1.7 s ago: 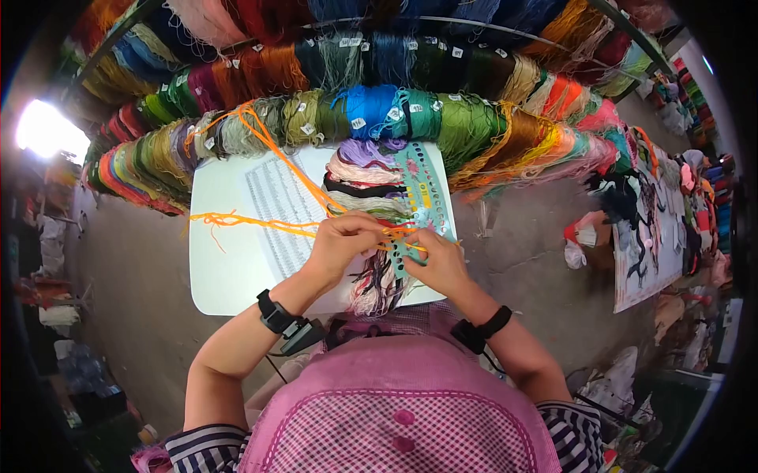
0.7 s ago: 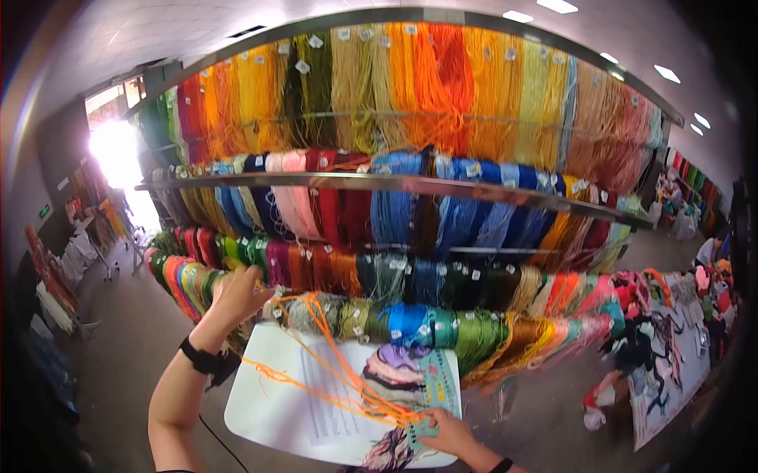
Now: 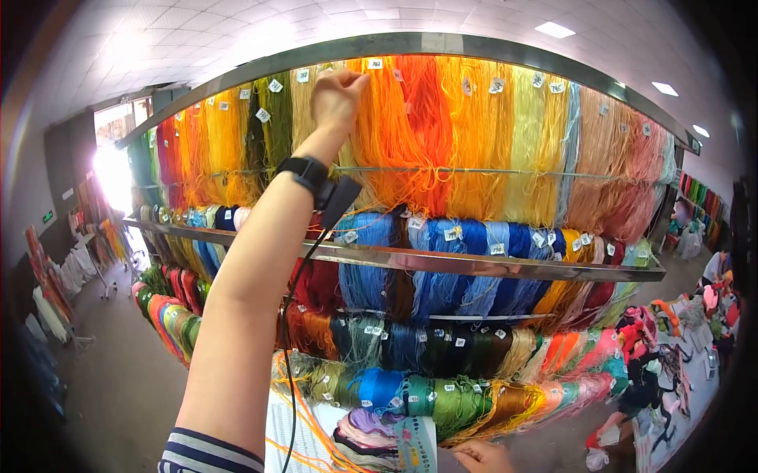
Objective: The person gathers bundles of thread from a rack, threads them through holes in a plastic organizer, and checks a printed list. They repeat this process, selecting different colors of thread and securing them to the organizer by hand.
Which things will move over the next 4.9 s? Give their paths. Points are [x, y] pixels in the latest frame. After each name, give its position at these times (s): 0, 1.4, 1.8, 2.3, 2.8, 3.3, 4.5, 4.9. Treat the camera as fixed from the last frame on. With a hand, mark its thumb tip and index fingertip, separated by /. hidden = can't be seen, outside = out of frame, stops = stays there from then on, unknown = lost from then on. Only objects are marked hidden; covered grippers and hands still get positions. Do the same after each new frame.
golden orange thread bundle: [361, 118] [353, 114] [348, 127] [405, 253] [533, 447] outside outside outside
left hand: [369, 80]/[361, 85] [351, 96]/[349, 109] [339, 104]/[344, 123] [423, 376]/[424, 366] [240, 407]/[249, 404] outside outside outside
right hand: [460, 453]/[460, 447] [447, 445]/[446, 441] [437, 450]/[438, 448] [440, 280]/[415, 271] [616, 461]/[610, 467] outside outside outside

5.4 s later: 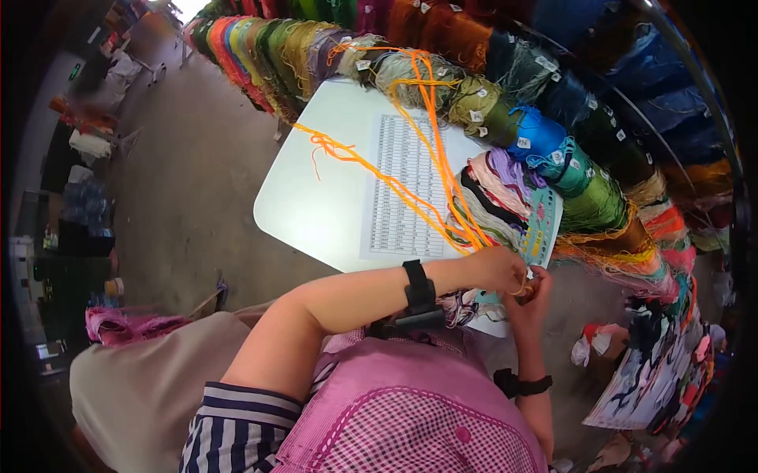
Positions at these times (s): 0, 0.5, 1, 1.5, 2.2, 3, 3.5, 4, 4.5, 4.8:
golden orange thread bundle: [525, 284] [509, 272] [377, 199] [391, 206] [391, 206] hidden hidden hidden hidden hidden
left hand: [517, 290]/[525, 284] [497, 269]/[492, 260] [301, 141]/[287, 136] [372, 192]/[384, 170] [366, 196]/[375, 168] unknown
right hand: [505, 290]/[531, 268] [504, 288]/[524, 267] [505, 287]/[521, 267] [504, 286]/[520, 266] [497, 281]/[515, 261] [701, 208]/[699, 207] [728, 166]/[723, 163] [724, 160]/[720, 157] unknown

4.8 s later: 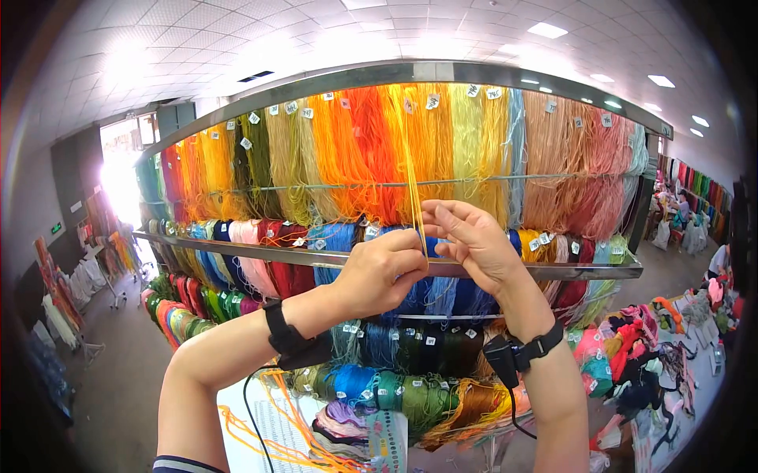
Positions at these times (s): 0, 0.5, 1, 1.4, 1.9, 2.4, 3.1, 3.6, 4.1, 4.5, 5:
yellow thread bundle: [415, 195] [409, 185] [291, 223] [197, 370] [210, 351] [210, 317] [217, 337] [178, 404] [198, 408] [200, 414] [224, 433]
yellow thread bundle: hidden hidden hidden [390, 141] [393, 137] [342, 162] [290, 216] [177, 407] [197, 411] [199, 417] [224, 436]
yellow thread bundle: hidden hidden hidden hidden hidden hidden hidden [396, 138] [402, 116] [405, 153] [532, 432]
left hand: [423, 278]/[423, 272] [401, 176]/[423, 189] [256, 290]/[258, 297] [168, 354]/[169, 355] [200, 335]/[202, 339] [222, 303]/[248, 302] [220, 320]/[219, 328] [130, 360]/[132, 368] [156, 368]/[158, 372] [157, 378]/[159, 383] [159, 377]/[167, 375]
right hand: [442, 205]/[428, 205] [426, 219]/[417, 223] [388, 136]/[386, 132] [390, 102]/[398, 100] [404, 106]/[405, 109] [338, 205]/[344, 207] [339, 180]/[340, 175] [385, 110]/[397, 102] [400, 112]/[400, 113] [416, 167]/[412, 173] outside

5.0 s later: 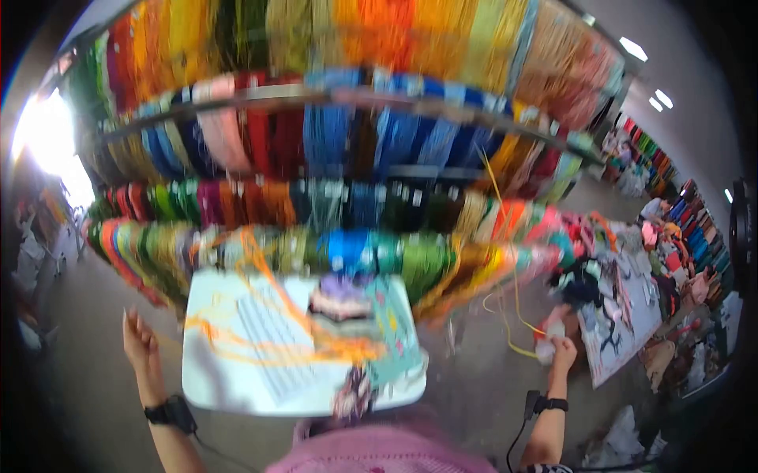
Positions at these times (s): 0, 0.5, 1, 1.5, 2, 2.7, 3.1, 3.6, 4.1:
yellow thread bundle: [219, 353] [266, 365] [283, 375] [279, 368] [272, 363] [264, 373] [273, 371] [291, 368] [305, 374]
yellow thread bundle: [223, 360] [263, 370] [280, 379] [277, 371] [269, 366] [320, 370] [445, 358] [418, 355] [396, 363]
yellow thread bundle: [515, 296] [412, 358] [387, 370] [379, 365] [351, 365] hidden hidden hidden hidden
left hand: [124, 313]/[132, 306] [343, 365]/[353, 372] [361, 368]/[368, 368] [356, 367]/[357, 372] [334, 366]/[335, 368] [295, 352]/[338, 349] [227, 352]/[244, 357] [364, 361]/[375, 362] [382, 360]/[386, 365]
right hand: [554, 337]/[553, 342] [416, 361]/[414, 359] [379, 372]/[381, 366] [377, 373]/[380, 361] [374, 376]/[380, 350] [326, 380]/[330, 372] [537, 339]/[534, 342] [421, 355]/[416, 355] [391, 373]/[394, 359]

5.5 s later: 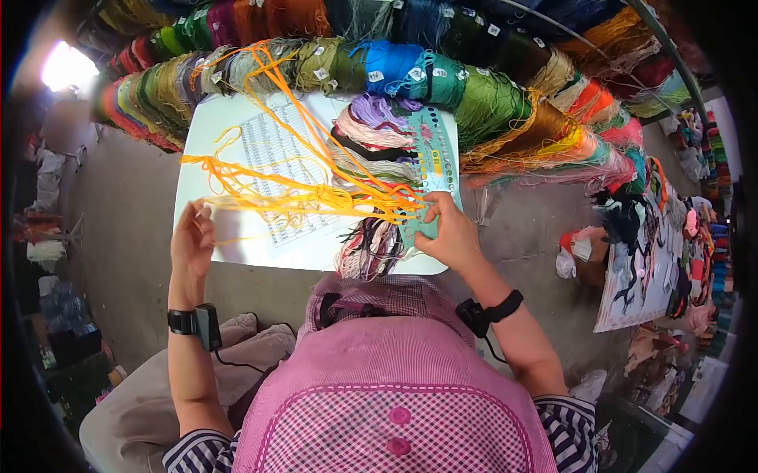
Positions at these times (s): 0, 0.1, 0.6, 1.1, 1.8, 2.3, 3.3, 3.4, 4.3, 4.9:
teal plastic thread organizer: [435, 177] [435, 172] [434, 178] [434, 178] [437, 171] [436, 175] [421, 169] [426, 174] [430, 172] [436, 176]
printed paper list: [284, 177] [284, 177] [284, 177] [288, 180] [277, 196] stops
yellow thread bundle: [255, 225] [252, 227] [385, 194] [508, 216] [448, 216] [445, 222] [436, 230] [417, 226] [304, 219] hidden
left hand: [190, 199]/[202, 205] [173, 205]/[204, 192] [309, 179]/[329, 193] [287, 178]/[289, 167] [421, 222]/[426, 213] [429, 218]/[432, 219] [424, 238]/[423, 236] [385, 234]/[372, 233] [264, 218]/[264, 185] [286, 227]/[279, 203]
right hand: [420, 236]/[431, 202] [418, 237]/[430, 202] [447, 170]/[433, 163] [584, 214]/[585, 207] [440, 215]/[442, 210] [436, 233]/[442, 220] [430, 236]/[443, 204] [429, 236]/[440, 203] [439, 211]/[460, 191] [439, 206]/[443, 188]

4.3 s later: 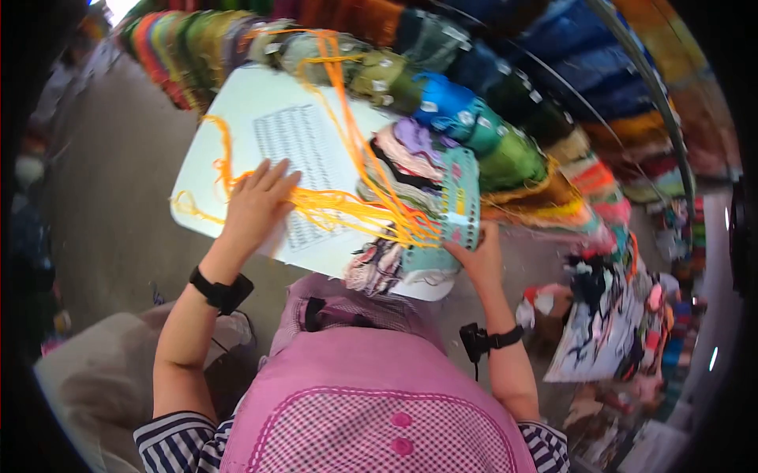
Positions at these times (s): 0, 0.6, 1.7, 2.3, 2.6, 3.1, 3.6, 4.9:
teal plastic thread organizer: [456, 208] [446, 209] [482, 217] stops
left hand: [284, 207]/[295, 174] [306, 222]/[306, 197] unknown
right hand: [450, 244]/[471, 230] [446, 238]/[451, 222] [645, 231]/[642, 226] [701, 199]/[698, 188] [728, 180]/[722, 168] [729, 184]/[726, 175] [728, 180]/[726, 172] [719, 222]/[715, 219]

